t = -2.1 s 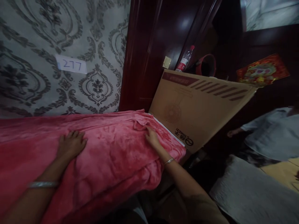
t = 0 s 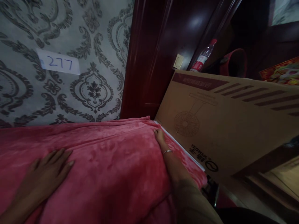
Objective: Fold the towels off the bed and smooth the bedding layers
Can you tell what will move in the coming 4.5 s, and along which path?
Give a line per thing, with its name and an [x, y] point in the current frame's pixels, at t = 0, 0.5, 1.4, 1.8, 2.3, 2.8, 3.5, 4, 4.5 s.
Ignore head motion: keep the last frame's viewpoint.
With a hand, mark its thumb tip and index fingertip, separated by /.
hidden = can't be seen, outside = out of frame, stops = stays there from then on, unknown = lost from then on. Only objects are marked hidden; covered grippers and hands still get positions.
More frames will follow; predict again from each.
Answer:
small pink plush towel: [112, 173] [114, 173] [116, 175] [119, 172] [114, 177] [112, 178] [111, 174] [120, 178] [120, 177]
right hand: [155, 129]/[153, 131] [154, 129]/[153, 130] [179, 160]/[179, 160] [184, 161]/[183, 161] [144, 162]/[144, 149] [140, 136]/[138, 133] [144, 125]/[145, 126] [199, 161]/[196, 159] [172, 188]/[169, 173]

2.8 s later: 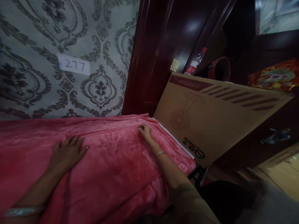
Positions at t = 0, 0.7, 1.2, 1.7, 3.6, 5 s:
small pink plush towel: [117, 162] [116, 158] [124, 161] [124, 160] [137, 158] [131, 158]
left hand: [86, 145]/[83, 138] [85, 147]/[81, 139] [87, 147]/[84, 139] [85, 142]/[81, 135] outside/[86, 194] [13, 180]/[25, 163]
right hand: [140, 129]/[138, 127] [143, 121]/[144, 122] [189, 149]/[187, 149] [166, 168]/[164, 158] [72, 144]/[73, 142] [49, 173]/[56, 150]

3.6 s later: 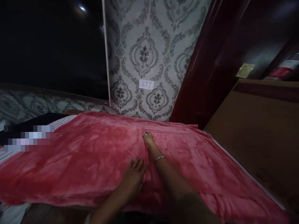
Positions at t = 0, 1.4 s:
small pink plush towel: [185, 159] [178, 156]
left hand: [141, 178]/[148, 164] [121, 139]/[123, 134]
right hand: [140, 131]/[139, 130] [130, 143]/[133, 132]

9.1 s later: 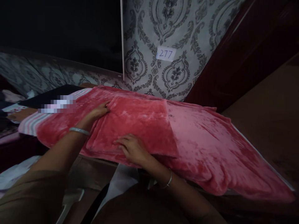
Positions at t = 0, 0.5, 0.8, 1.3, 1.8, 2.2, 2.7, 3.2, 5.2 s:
left hand: [110, 109]/[109, 102] [104, 114]/[105, 105] unknown
right hand: [119, 146]/[114, 145] [140, 136]/[141, 124] [151, 111]/[149, 104] [146, 114]/[148, 108] [154, 109]/[158, 106] [153, 110]/[159, 106] [149, 110]/[152, 104] [145, 124]/[145, 116] [155, 147]/[152, 136]

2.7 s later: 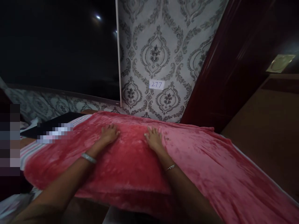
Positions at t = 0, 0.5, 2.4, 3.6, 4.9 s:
left hand: [119, 133]/[117, 127] [118, 144]/[117, 136] [107, 165]/[109, 153] [90, 175]/[90, 167] unknown
right hand: [146, 135]/[149, 128] [142, 151]/[142, 142] [152, 180]/[149, 166] [156, 187]/[152, 172] [156, 187]/[153, 171]

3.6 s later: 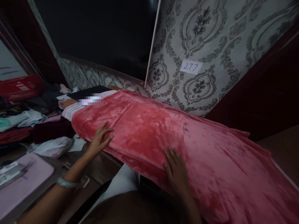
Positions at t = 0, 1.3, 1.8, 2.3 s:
right hand: [165, 163]/[164, 150] [165, 163]/[165, 150] [158, 156]/[160, 143] [159, 157]/[158, 144]

